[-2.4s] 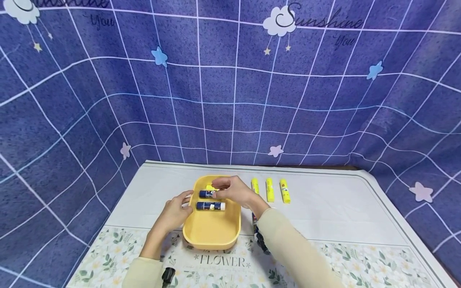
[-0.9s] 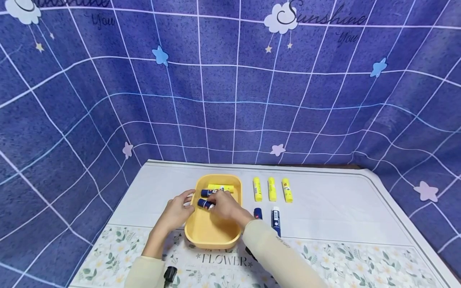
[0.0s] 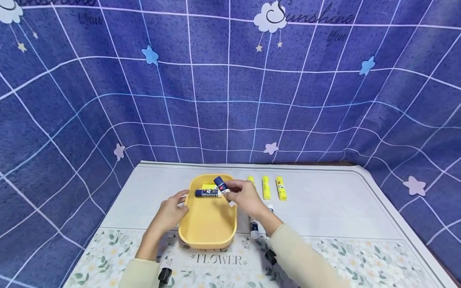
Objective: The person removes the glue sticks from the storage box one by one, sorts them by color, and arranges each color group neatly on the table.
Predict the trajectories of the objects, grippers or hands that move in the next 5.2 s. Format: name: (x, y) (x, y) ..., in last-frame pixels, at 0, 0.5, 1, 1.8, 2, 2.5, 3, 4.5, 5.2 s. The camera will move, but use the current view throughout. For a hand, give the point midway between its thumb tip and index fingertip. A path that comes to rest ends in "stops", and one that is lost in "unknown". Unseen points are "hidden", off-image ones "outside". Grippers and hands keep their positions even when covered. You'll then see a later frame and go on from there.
navy blue glue stick with white base: (225, 190) (249, 190) (268, 196) (292, 217) (291, 218) (288, 219) (288, 220) hidden (282, 216)
right hand: (218, 189) (243, 188) (263, 194) (285, 213) (285, 215) (283, 217) (284, 219) (216, 183) (204, 186)

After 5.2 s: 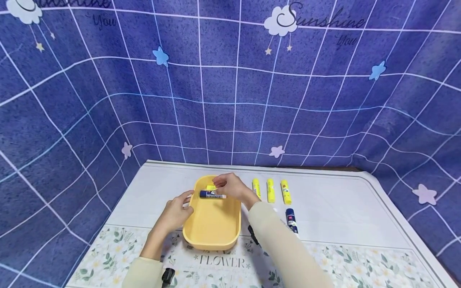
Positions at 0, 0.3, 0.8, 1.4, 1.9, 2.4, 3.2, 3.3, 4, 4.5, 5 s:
navy blue glue stick with white base: (212, 194) (212, 194) (211, 195) (209, 201) (209, 204) (208, 201) (233, 187) (239, 186) (274, 185) (298, 194) (311, 210)
right hand: (210, 187) (207, 189) (208, 193) (204, 201) (203, 205) (202, 199) (227, 185) (233, 184) (269, 183) (292, 192) (306, 207)

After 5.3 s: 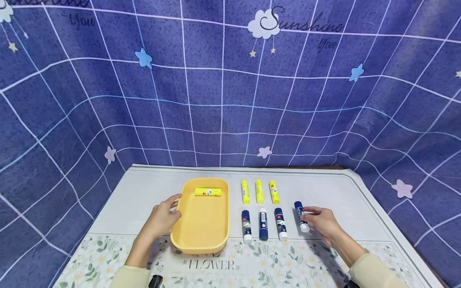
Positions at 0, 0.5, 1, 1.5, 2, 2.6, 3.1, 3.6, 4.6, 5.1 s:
yellow glue stick: (208, 191) (208, 191) (208, 191) (208, 191) (208, 191) (208, 191) (208, 191) (208, 191) (201, 192) (200, 197)
right hand: (297, 213) (299, 217) (298, 218) (300, 206) (276, 183) (236, 177) (212, 179) (200, 183) (198, 190) (200, 194)

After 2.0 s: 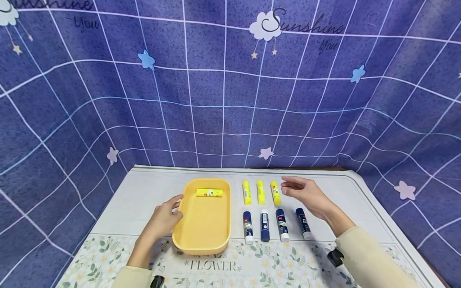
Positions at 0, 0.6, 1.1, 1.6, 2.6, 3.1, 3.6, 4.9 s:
yellow glue stick: (210, 192) (210, 192) (210, 192) (210, 192) (205, 193) (204, 198) (203, 201) (206, 183)
right hand: (277, 184) (237, 178) (214, 179) (202, 184) (200, 191) (202, 195) (197, 199) (200, 182)

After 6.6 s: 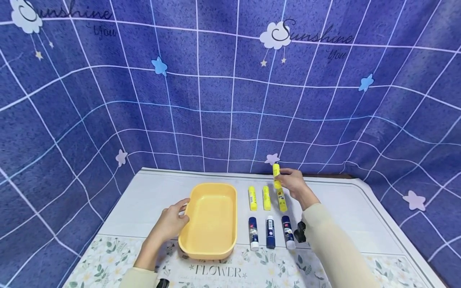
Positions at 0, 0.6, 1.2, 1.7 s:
yellow glue stick: (277, 176) (293, 183) (298, 191) (299, 199)
right hand: (272, 174) (289, 182) (295, 191) (296, 198)

